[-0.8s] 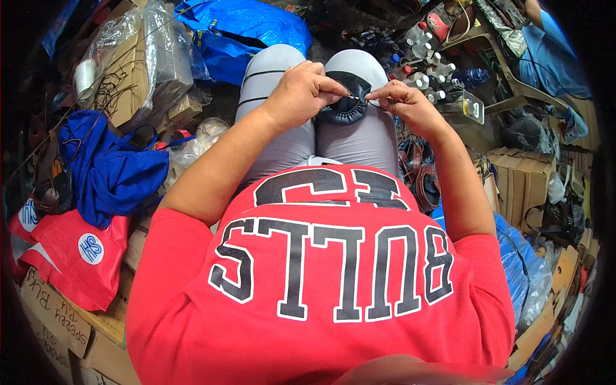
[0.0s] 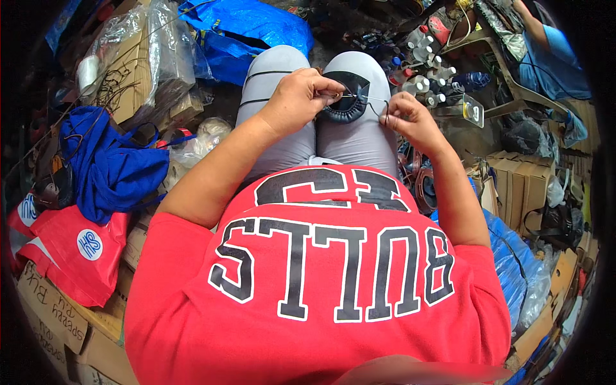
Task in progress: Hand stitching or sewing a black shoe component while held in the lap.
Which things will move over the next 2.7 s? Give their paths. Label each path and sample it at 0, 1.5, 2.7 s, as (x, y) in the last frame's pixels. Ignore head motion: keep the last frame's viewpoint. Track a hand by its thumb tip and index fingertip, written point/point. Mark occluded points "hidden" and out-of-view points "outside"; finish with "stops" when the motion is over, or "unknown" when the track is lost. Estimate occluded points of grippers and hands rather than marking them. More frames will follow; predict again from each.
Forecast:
sewing needle with thread: (375, 103) (369, 96) (367, 89)
left hand: (332, 100)/(342, 88) (330, 95)/(334, 92) (314, 104)/(323, 101)
right hand: (385, 120)/(386, 117) (380, 101)/(381, 97) (382, 101)/(380, 100)

